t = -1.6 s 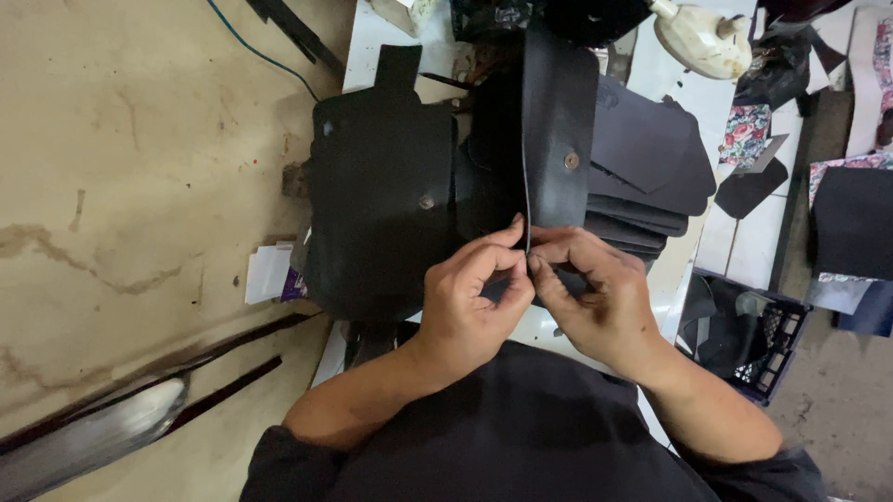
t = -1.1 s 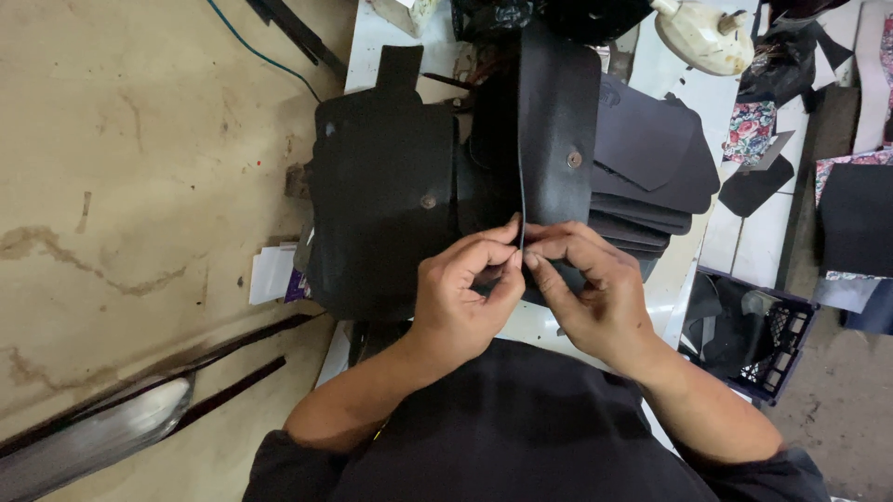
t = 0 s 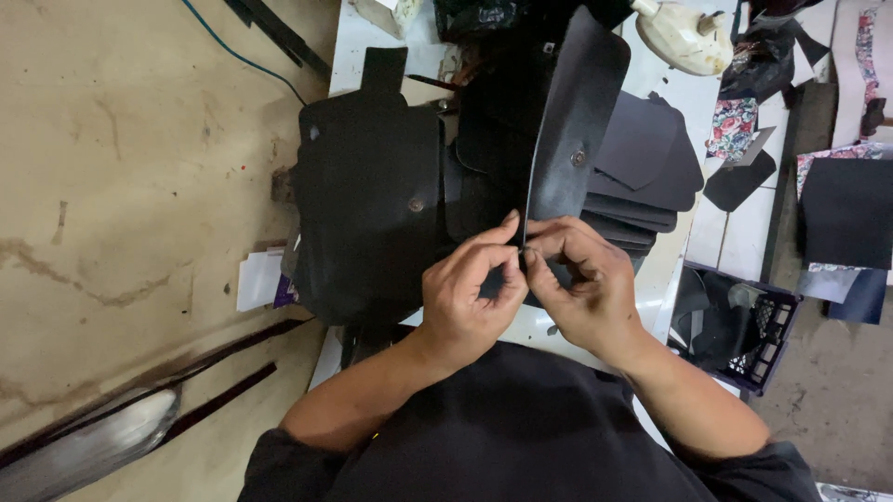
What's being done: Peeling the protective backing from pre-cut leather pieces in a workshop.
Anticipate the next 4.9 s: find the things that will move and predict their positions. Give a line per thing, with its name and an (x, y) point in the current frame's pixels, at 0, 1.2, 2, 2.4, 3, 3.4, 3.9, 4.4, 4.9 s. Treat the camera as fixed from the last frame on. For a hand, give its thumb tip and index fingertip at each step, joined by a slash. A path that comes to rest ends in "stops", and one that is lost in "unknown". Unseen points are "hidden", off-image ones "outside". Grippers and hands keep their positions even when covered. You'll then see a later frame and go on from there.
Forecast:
black leather flap with metal snap and green inner layer: (569, 146) (546, 154) (546, 155) (542, 154) (541, 157) (532, 157) (528, 155) (525, 156) (516, 158)
left hand: (516, 257)/(519, 253) (499, 254)/(503, 248) (494, 250)/(495, 242) (489, 255)/(490, 247) (531, 252)/(531, 267) (518, 258)/(506, 267) (519, 267)/(515, 265) (512, 264)/(512, 272) (524, 268)/(526, 277)
right hand: (527, 252)/(522, 252) (512, 248)/(505, 247) (510, 248)/(506, 249) (504, 253)/(500, 249) (538, 262)/(531, 258) (527, 261)/(527, 263) (526, 261)/(529, 265) (516, 263)/(518, 261) (527, 264)/(529, 266)

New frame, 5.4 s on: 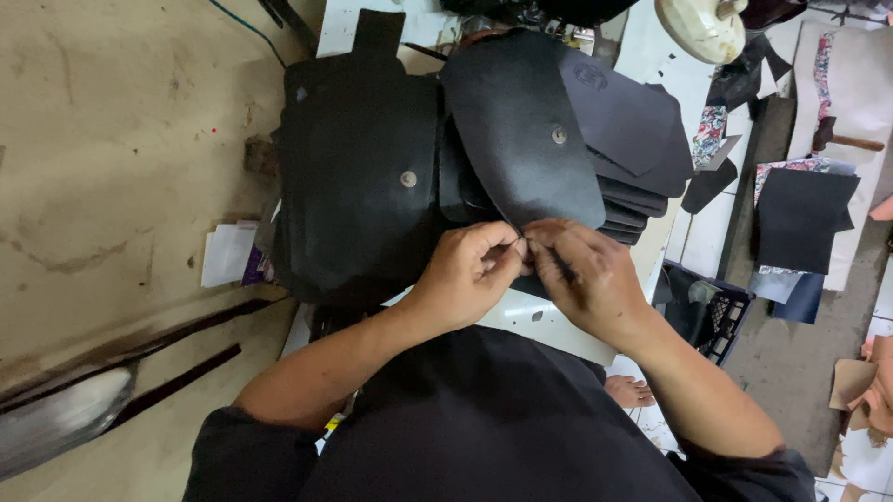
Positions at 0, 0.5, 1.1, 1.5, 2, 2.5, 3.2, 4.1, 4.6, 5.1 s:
black leather flap with metal snap and green inner layer: (525, 137) (518, 137) (522, 139) (523, 140) (526, 147) (523, 145) (511, 137) (506, 161) (505, 163) (502, 174)
left hand: (522, 250)/(519, 263) (527, 251)/(525, 268) (529, 241)/(533, 263) (529, 249)/(530, 270) (551, 251)/(548, 276) (547, 255)/(546, 275) (544, 258)/(529, 283) (541, 245)/(527, 261) (539, 269)/(546, 275) (539, 269)/(512, 292)
right hand: (528, 242)/(533, 255) (535, 249)/(535, 245) (543, 243)/(539, 250) (544, 248)/(549, 257) (565, 262)/(551, 253) (554, 252)/(556, 248) (562, 240)/(564, 239) (546, 253)/(541, 251) (542, 273)/(542, 249) (545, 269)/(531, 253)

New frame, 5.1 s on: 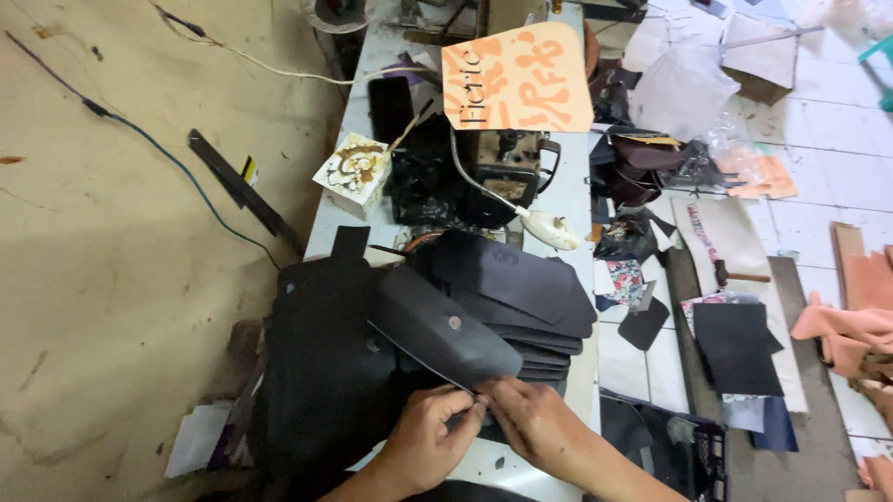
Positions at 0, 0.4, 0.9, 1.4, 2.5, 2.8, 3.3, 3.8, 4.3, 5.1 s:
black leather flap with metal snap and green inner layer: (444, 332) (447, 329) (442, 322) (439, 321) (466, 303) (456, 307) (460, 323) (461, 334) (514, 342) (461, 343)
grey-black backing sheet: hidden hidden hidden hidden hidden (451, 378) (452, 392) (464, 400) (455, 365) (452, 411)
left hand: (483, 407)/(464, 431) (474, 402)/(452, 430) (467, 386)/(462, 409) (472, 385)/(463, 412) (432, 367)/(442, 338) (429, 370)/(431, 335) (434, 360)/(444, 322) (433, 347)/(440, 310) (432, 360)/(443, 334) (433, 344)/(436, 292)
right hand: (486, 406)/(474, 394) (490, 393)/(487, 392) (479, 390)/(483, 390) (480, 390)/(469, 376) (467, 359)/(469, 352) (484, 348)/(480, 343) (469, 354)/(454, 324) (489, 371)/(473, 350) (524, 314)/(520, 330) (465, 366)/(452, 354)

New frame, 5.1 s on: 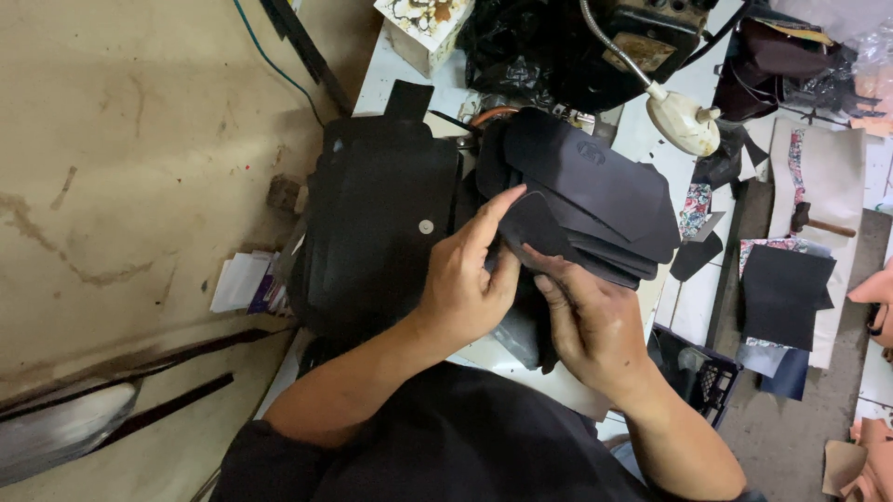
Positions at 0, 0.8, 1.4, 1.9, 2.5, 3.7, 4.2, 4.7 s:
black leather flap with metal snap and green inner layer: (541, 251) (553, 266) (560, 258) (549, 266) (557, 237) (584, 315) (595, 332) (605, 341)
grey-black backing sheet: (516, 323) (513, 318) (545, 317) (518, 311) (580, 314) (511, 299) (513, 342) (525, 308)
left hand: (504, 245)/(525, 183) (512, 231)/(527, 218) (501, 255)/(517, 241) (497, 244)/(522, 206) (508, 324)/(561, 241) (528, 268)/(521, 276) (590, 312)/(589, 315) (528, 267)/(522, 285)
right hand: (541, 278)/(528, 261) (530, 288)/(540, 264) (575, 266)/(558, 258) (554, 312)/(565, 259) (612, 260)/(611, 254) (628, 293)/(635, 322) (596, 312)/(586, 267) (610, 310)/(626, 339)

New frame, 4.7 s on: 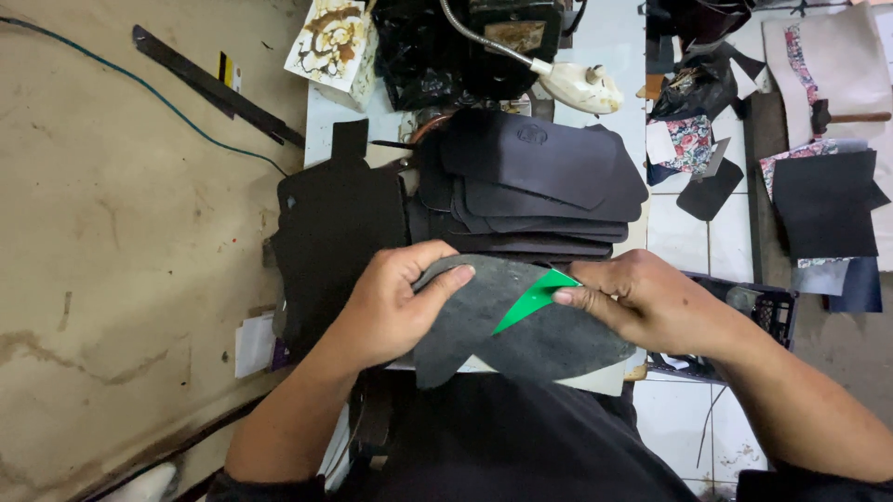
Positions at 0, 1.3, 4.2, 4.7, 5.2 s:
black leather flap with metal snap and green inner layer: (558, 321) (567, 354) (688, 267) stops
grey-black backing sheet: (472, 310) (459, 366) (191, 407) (250, 321) (250, 308)
left hand: (464, 270)/(464, 288) (493, 314)/(476, 329) (106, 395)/(122, 421) (190, 299)/(191, 301) (288, 272)/(270, 249)
right hand: (559, 289)/(584, 313) (559, 331)/(572, 336) (710, 241)/(699, 220) (734, 234)/(715, 224) (733, 237)/(717, 222)

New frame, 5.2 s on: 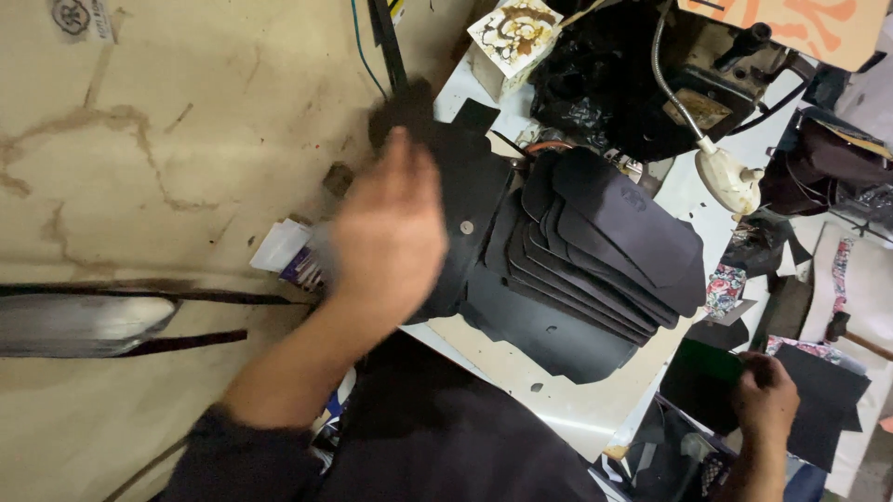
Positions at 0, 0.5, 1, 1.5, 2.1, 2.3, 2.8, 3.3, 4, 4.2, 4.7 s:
black leather flap with metal snap and green inner layer: (703, 385) (716, 367) hidden hidden hidden hidden hidden hidden hidden hidden hidden
grey-black backing sheet: (405, 188) (466, 205) (483, 201) (463, 199) (443, 196) stops
black leather flap with metal snap and matte backing: (617, 220) (617, 220) (617, 220) (617, 220) (607, 200) (623, 184) (637, 234) (627, 229) (608, 238) stops
left hand: (424, 182)/(421, 154) (496, 215)/(492, 183) (480, 253)/(470, 217) (481, 241)/(473, 185) (476, 235)/(463, 184) (487, 229)/(479, 166) (587, 265)/(591, 237) (568, 355)/(581, 260) (556, 306)/(561, 291) (557, 309)/(560, 294) (555, 313)/(558, 298)
right hand: (753, 378)/(744, 358) (762, 351)/(755, 353) (694, 290)/(694, 274) (685, 278)/(716, 235) (626, 244)/(633, 232) (671, 242)/(668, 237) (747, 282)/(806, 238) (614, 326)/(599, 285) (566, 302)/(565, 292) (565, 301)/(565, 293) (563, 305)/(560, 299)

